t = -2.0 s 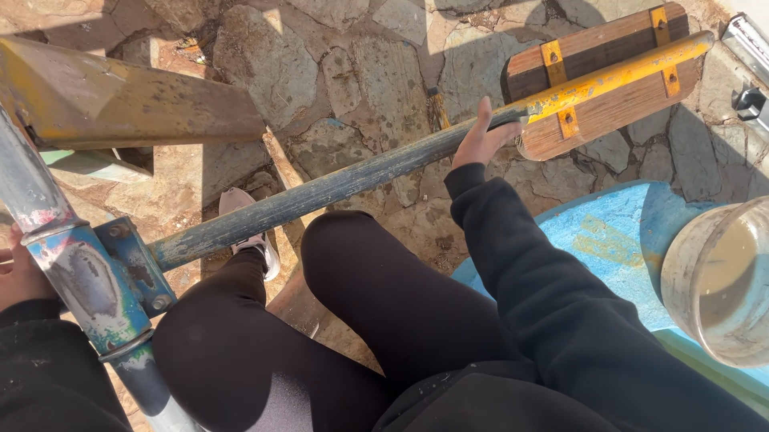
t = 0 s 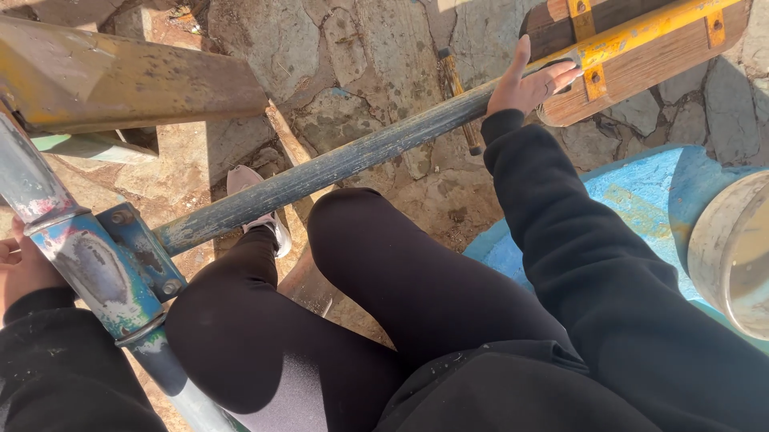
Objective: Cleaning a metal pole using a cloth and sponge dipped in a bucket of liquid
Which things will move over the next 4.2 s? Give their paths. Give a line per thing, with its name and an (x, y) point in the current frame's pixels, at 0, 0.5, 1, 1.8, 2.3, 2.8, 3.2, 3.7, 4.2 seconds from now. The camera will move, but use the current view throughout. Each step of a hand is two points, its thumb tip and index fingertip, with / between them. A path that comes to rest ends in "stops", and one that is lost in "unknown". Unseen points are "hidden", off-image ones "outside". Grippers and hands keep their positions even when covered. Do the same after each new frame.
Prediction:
dark sandpaper sheet: (555, 70) (524, 91) (598, 66) (452, 127) (469, 112) (439, 132) (523, 92) (540, 77) (488, 111)
metal seesaw pole with wooden seat: hidden hidden (417, 126) (394, 139) (398, 131) (391, 139) (398, 135) (408, 131) (401, 133)
right hand: (515, 48)/(566, 66) (469, 73)/(527, 71) (531, 41)/(578, 33) (399, 156)/(422, 108) (409, 147)/(436, 96) (382, 177)/(403, 122) (439, 100)/(473, 86) (483, 76)/(510, 74) (426, 113)/(449, 98)

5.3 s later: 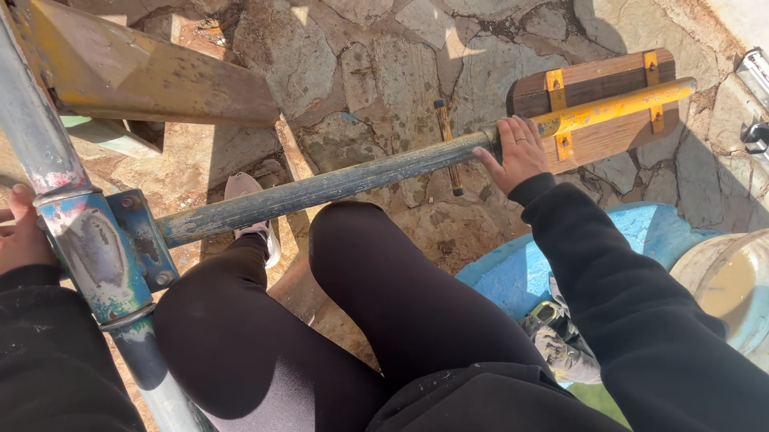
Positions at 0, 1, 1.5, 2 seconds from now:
dark sandpaper sheet: (514, 137) (532, 119) (532, 120) (537, 113)
right hand: (481, 145)/(507, 115) (503, 134)/(527, 106) (507, 130)/(535, 105) (496, 113)/(532, 100)

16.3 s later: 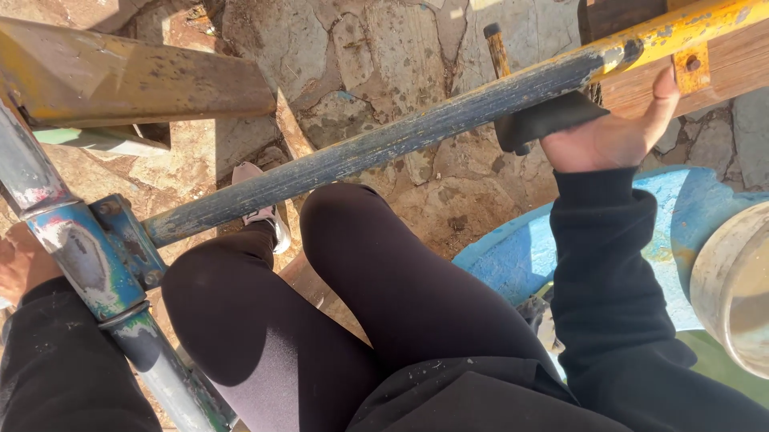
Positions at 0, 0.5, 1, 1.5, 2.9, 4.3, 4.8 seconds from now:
dark sandpaper sheet: (550, 118) (544, 119) (499, 127) (529, 100) (474, 125) (519, 110) (525, 103)
metal seesaw pole with wooden seat: hidden hidden (432, 119) (423, 132) (414, 131) (401, 145) (394, 148)
right hand: (666, 72)/(613, 26) (673, 73)/(606, 28) (522, 94)/(541, 105) (527, 87)/(529, 88) (536, 75)/(499, 100) (451, 119)/(484, 92) (457, 125)/(485, 93)

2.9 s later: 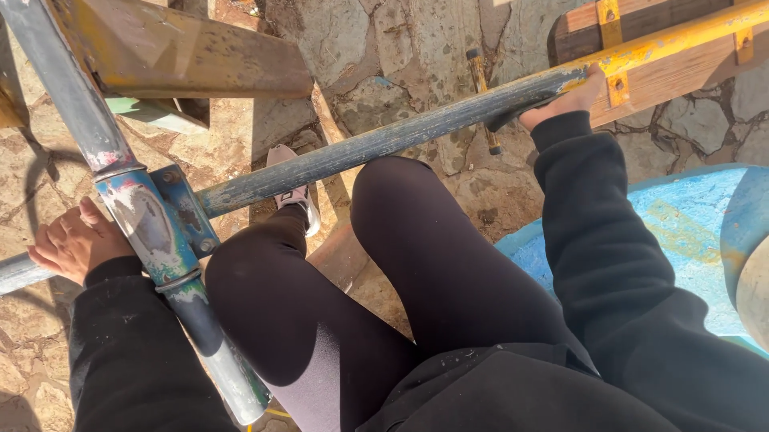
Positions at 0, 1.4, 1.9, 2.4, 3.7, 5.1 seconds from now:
dark sandpaper sheet: (519, 112) (567, 98) (573, 91) (526, 86) (470, 126) (531, 99)
metal seesaw pole with wooden seat: (451, 119) (437, 132) (431, 135) (434, 135) (426, 141) hidden
right hand: (591, 60)/(546, 87) (495, 105)/(530, 79) (501, 112)/(530, 81) (471, 94)/(477, 109) (434, 133)/(439, 111) (533, 76)/(536, 111)

